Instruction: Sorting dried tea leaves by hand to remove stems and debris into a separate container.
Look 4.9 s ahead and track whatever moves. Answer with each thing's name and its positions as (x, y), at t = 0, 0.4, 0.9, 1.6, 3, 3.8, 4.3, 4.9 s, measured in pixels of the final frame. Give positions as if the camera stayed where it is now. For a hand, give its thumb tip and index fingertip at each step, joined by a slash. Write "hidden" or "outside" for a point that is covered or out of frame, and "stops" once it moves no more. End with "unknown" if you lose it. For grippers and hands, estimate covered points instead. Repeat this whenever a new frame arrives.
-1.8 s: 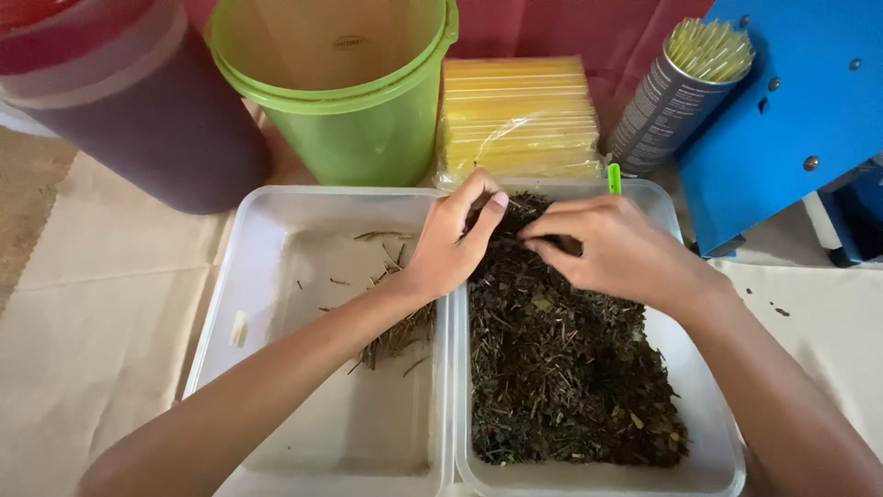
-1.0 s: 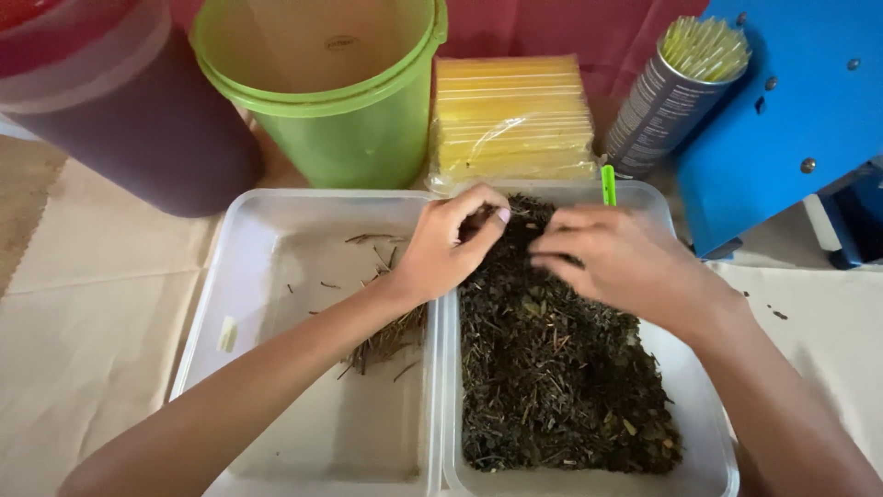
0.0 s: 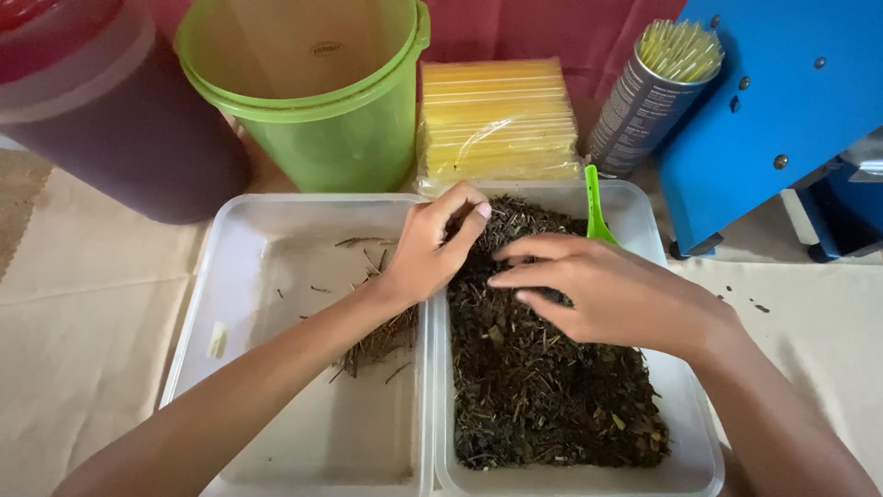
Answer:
right hand: (523, 301)/(486, 287) (524, 321)/(521, 313) (526, 225)/(525, 225) (536, 228)/(521, 231) (530, 246)/(510, 243) (534, 236)/(517, 230) (514, 251)/(493, 219) (515, 259)/(514, 251)

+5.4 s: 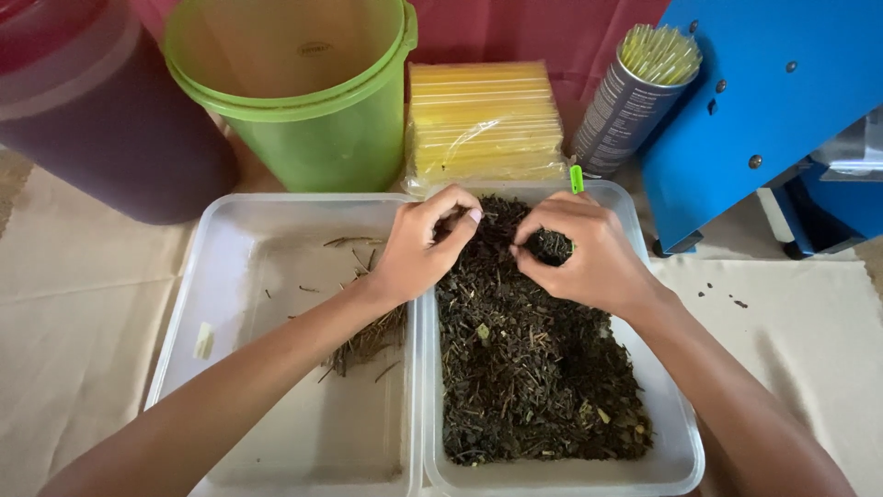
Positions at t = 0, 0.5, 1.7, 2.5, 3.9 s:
right hand: (513, 249)/(515, 248) (521, 231)/(524, 229) (558, 215)/(547, 214) (521, 272)/(501, 261) (536, 245)/(503, 211)

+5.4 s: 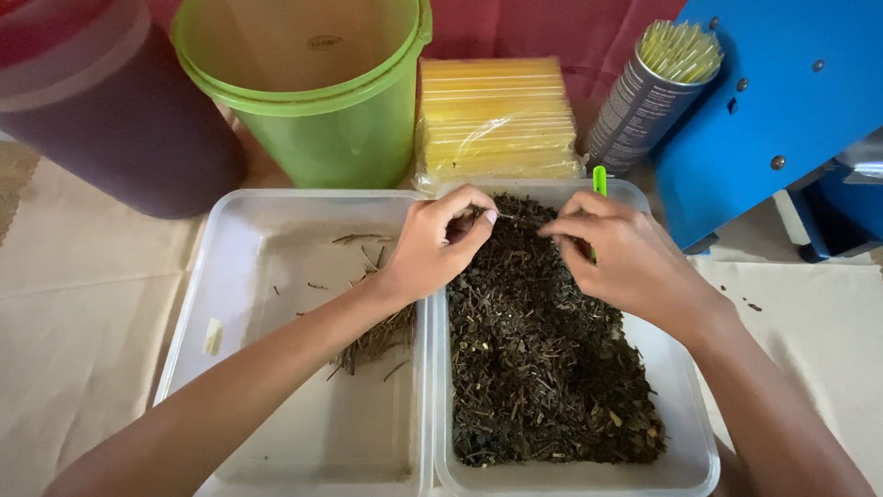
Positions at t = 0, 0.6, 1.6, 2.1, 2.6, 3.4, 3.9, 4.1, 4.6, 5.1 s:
small bunch of tea stems: (469, 217) (469, 216) (468, 228) (473, 235) stops
left hand: (493, 215)/(501, 219) (494, 213)/(499, 220) (499, 226)/(508, 223) (510, 232)/(521, 225) (510, 236)/(524, 228) (504, 234)/(520, 226) stops
right hand: (558, 240)/(546, 244) (570, 230)/(550, 233) (555, 227)/(544, 224) (540, 230)/(538, 219) (534, 230)/(530, 227) (564, 219)/(551, 216) (546, 252)/(537, 248) (559, 240)/(548, 240) (567, 224)/(548, 228) (567, 227)/(547, 230)

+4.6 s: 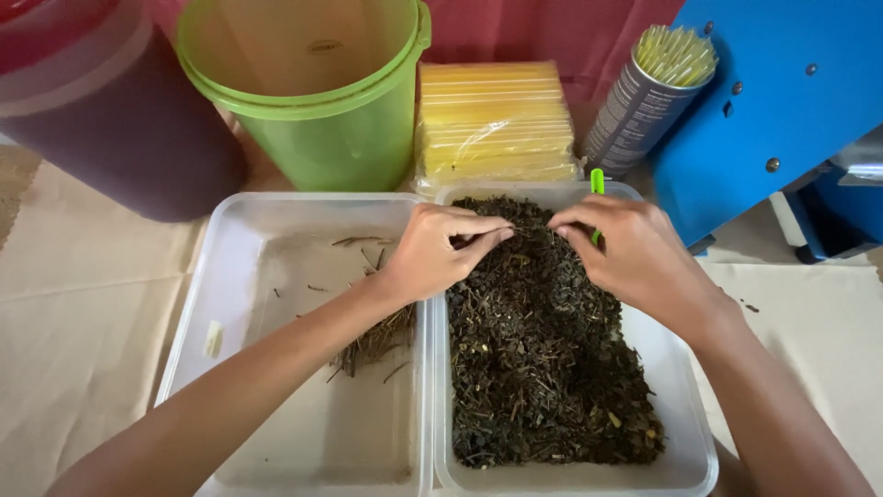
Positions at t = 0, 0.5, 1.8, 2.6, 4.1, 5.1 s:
green plastic scoop: (597, 193) (597, 193) (597, 193) (597, 193) (597, 193) (570, 215)
small bunch of tea stems: (477, 236) (474, 238) (477, 247) (473, 243) (468, 222) (463, 214)
left hand: (503, 231)/(518, 222) (504, 233)/(518, 223) (510, 246)/(513, 251) (508, 241)/(520, 236) (499, 219)/(505, 213) (491, 207)/(496, 204)
right hand: (565, 226)/(547, 229) (565, 229)/(546, 232) (529, 244)/(528, 244) (524, 250)/(512, 238) (587, 218)/(617, 213) (573, 209)/(565, 202)

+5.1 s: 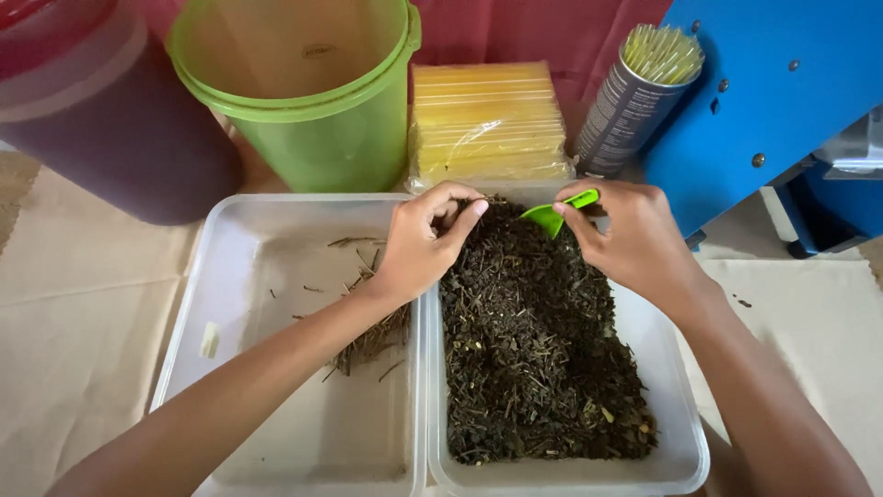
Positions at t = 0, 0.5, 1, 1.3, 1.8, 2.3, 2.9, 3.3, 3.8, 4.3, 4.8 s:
green plastic scoop: (557, 211) (566, 222) (570, 228) (553, 243) (559, 235) (618, 190) (591, 206) (576, 210) (572, 216) (592, 224) (593, 228)
right hand: (564, 206)/(555, 200) (564, 223)/(559, 223) (561, 234)/(560, 219) (533, 260)/(529, 245) (533, 258)/(528, 246) (583, 198)/(587, 186) (603, 194)/(603, 174) (585, 201)/(579, 204) (554, 228)/(539, 219) (598, 215)/(592, 212) (585, 221)/(577, 194)

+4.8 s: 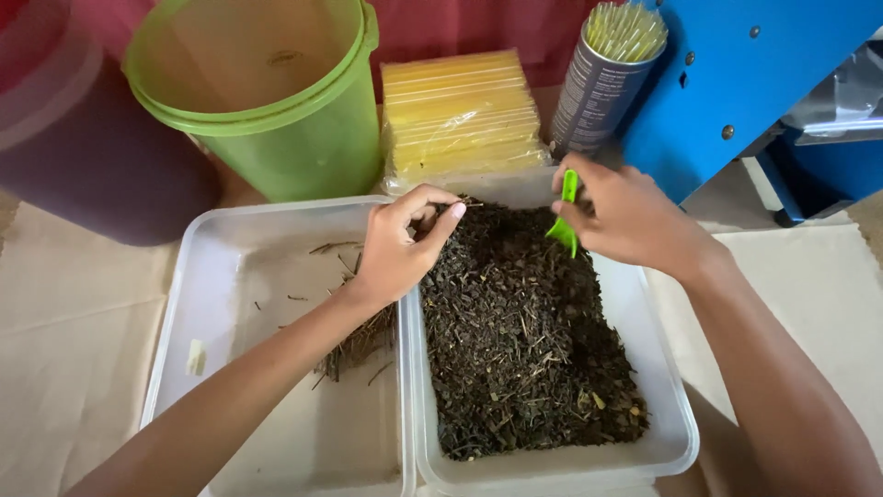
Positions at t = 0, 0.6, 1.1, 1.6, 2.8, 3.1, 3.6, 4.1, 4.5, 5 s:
green plastic scoop: (566, 215) (550, 194) (540, 250) (506, 421) (601, 279) (601, 386) (544, 318) (539, 221) (589, 191) (576, 194)
right hand: (559, 208)/(550, 182) (538, 197)/(536, 187) (528, 231)/(535, 210) (507, 433)/(478, 433) (603, 265)/(579, 257) (603, 387)/(587, 394) (562, 323)/(533, 320) (555, 205)/(548, 201) (584, 170)/(580, 143) (582, 187)/(570, 171)

